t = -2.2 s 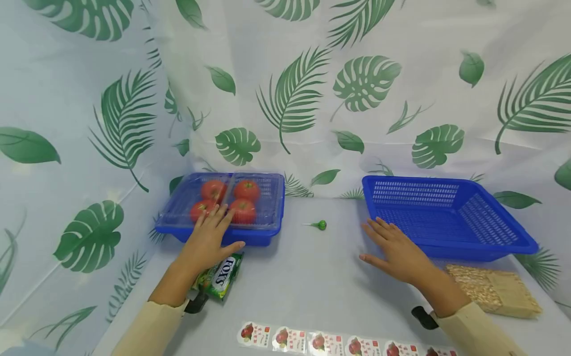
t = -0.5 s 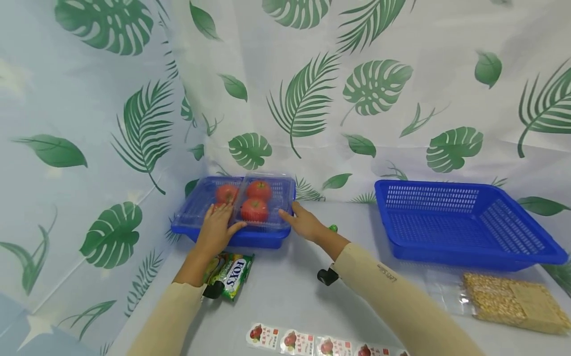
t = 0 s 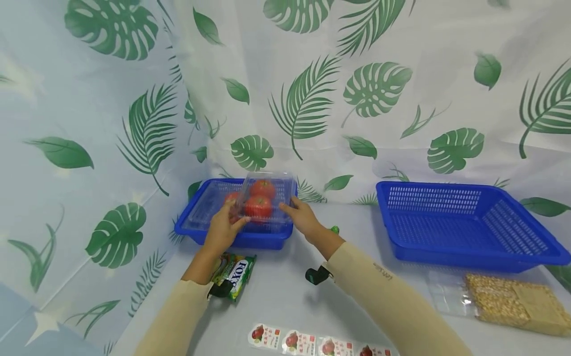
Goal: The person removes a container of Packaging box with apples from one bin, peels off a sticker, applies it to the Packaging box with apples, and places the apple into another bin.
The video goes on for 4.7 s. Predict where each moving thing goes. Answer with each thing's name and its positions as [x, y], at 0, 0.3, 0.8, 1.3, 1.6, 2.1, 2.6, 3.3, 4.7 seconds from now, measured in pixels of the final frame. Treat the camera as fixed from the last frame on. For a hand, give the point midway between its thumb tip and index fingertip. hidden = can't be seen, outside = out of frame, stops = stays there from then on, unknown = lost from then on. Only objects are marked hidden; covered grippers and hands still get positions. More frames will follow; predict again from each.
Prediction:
clear plastic box with two apples: [267, 198] [266, 196] [264, 197] [262, 193] [263, 202] [264, 208] [279, 226] [305, 241] [346, 277]
left hand: [255, 208] [246, 199] [251, 202] [248, 198] [244, 202] [238, 209] [249, 212] [274, 219] [315, 243]
right hand: [294, 198] [293, 195] [297, 194] [302, 184] [314, 175] [315, 180] [333, 207] [362, 238] [406, 284]

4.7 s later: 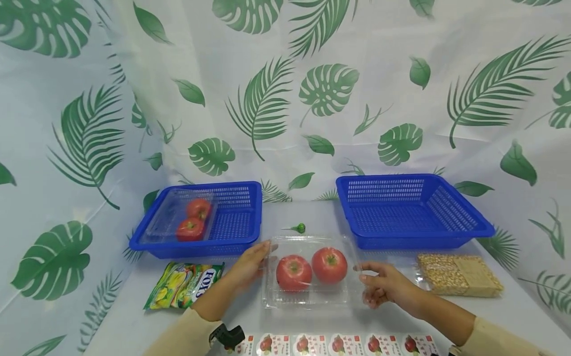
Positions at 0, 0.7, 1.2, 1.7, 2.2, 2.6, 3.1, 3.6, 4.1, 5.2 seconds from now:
white apple label sticker: [241, 346] [241, 346] [241, 346] [241, 346] [241, 346] [241, 346] [241, 346] [241, 346] [241, 346] [252, 324]
strip of apple stickers: [328, 345] [328, 345] [328, 345] [328, 345] [328, 345] [328, 345] [328, 345] [328, 345] [328, 345] [306, 340]
left hand: [281, 242] [283, 244] [282, 242] [283, 243] [283, 243] [281, 243] [274, 261] [265, 301] [257, 337] [271, 323]
right hand: [366, 271] [363, 273] [362, 272] [361, 271] [361, 270] [361, 269] [363, 268] [345, 291] [317, 339] [298, 332]

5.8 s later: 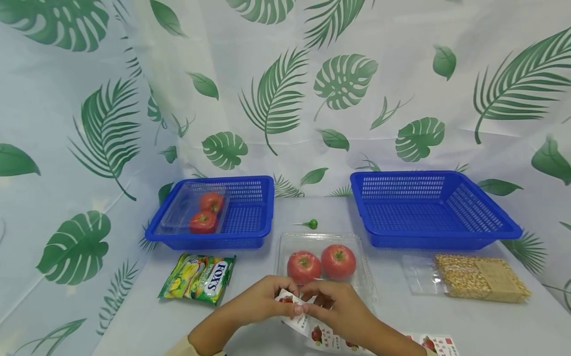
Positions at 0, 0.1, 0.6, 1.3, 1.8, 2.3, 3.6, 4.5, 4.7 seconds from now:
white apple label sticker: [292, 308] [295, 305] [313, 298] [312, 307] [312, 301] [306, 310] [295, 319] [305, 297] [313, 296]
strip of apple stickers: [339, 340] [340, 339] [351, 332] [341, 330] [338, 332] [331, 333] [400, 337] [346, 340] [346, 341]
left hand: [308, 306] [313, 303] [314, 297] [319, 309] [325, 313] [311, 317] [289, 315] [263, 325] [261, 329]
right hand: [309, 300] [312, 298] [330, 296] [327, 299] [323, 298] [317, 302] [309, 319] [325, 302] [331, 297]

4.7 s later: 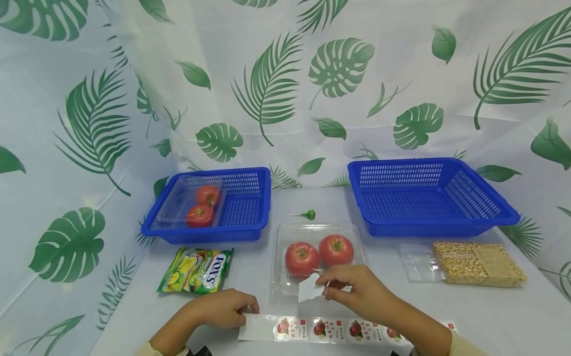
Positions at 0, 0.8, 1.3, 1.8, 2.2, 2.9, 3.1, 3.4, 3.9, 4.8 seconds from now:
white apple label sticker: [310, 288] [319, 275] [323, 267] [325, 256] [322, 251] stops
left hand: [260, 320] [257, 325] [274, 277] [282, 254] [288, 254] stops
right hand: [329, 289] [339, 265] [336, 251] [336, 241] [333, 237] [326, 239] [327, 239] [327, 239] [327, 241] [325, 250]

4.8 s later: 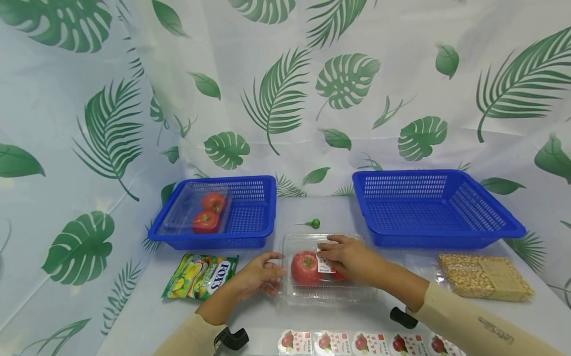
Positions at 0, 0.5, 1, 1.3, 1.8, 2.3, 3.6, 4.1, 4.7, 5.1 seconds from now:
white apple label sticker: [325, 261] [325, 259] [325, 259] [325, 259] [325, 259] [325, 259] [328, 261] [330, 258] [334, 258] [330, 250]
right hand: [331, 258] [339, 273] [346, 270] [347, 279] [333, 279] [335, 280] [381, 277] [388, 265] [393, 250] [385, 231]

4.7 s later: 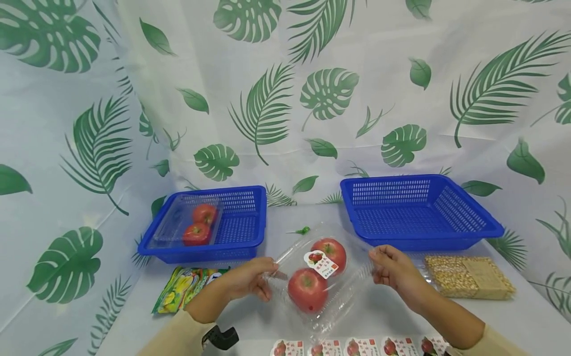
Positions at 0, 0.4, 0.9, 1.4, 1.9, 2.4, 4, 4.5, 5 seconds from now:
clear plastic box with two apples: [320, 278] [319, 272] [312, 254] [317, 250] [337, 240] [364, 222] [415, 197] [420, 206] [421, 207]
white apple label sticker: [321, 263] [317, 255] [308, 238] [314, 237] [333, 227] [364, 207] [413, 186] [414, 195] [414, 198]
blue plastic basket: [416, 212] [416, 212] [416, 212] [416, 212] [416, 212] [416, 212] [403, 217] stops
left hand: [290, 267] [288, 273] [286, 263] [297, 267] [312, 266] [339, 251] [358, 233] stops
right hand: [378, 253] [370, 235] [356, 246] [353, 241] [375, 228] [401, 209] [452, 190] [449, 196] [457, 196]

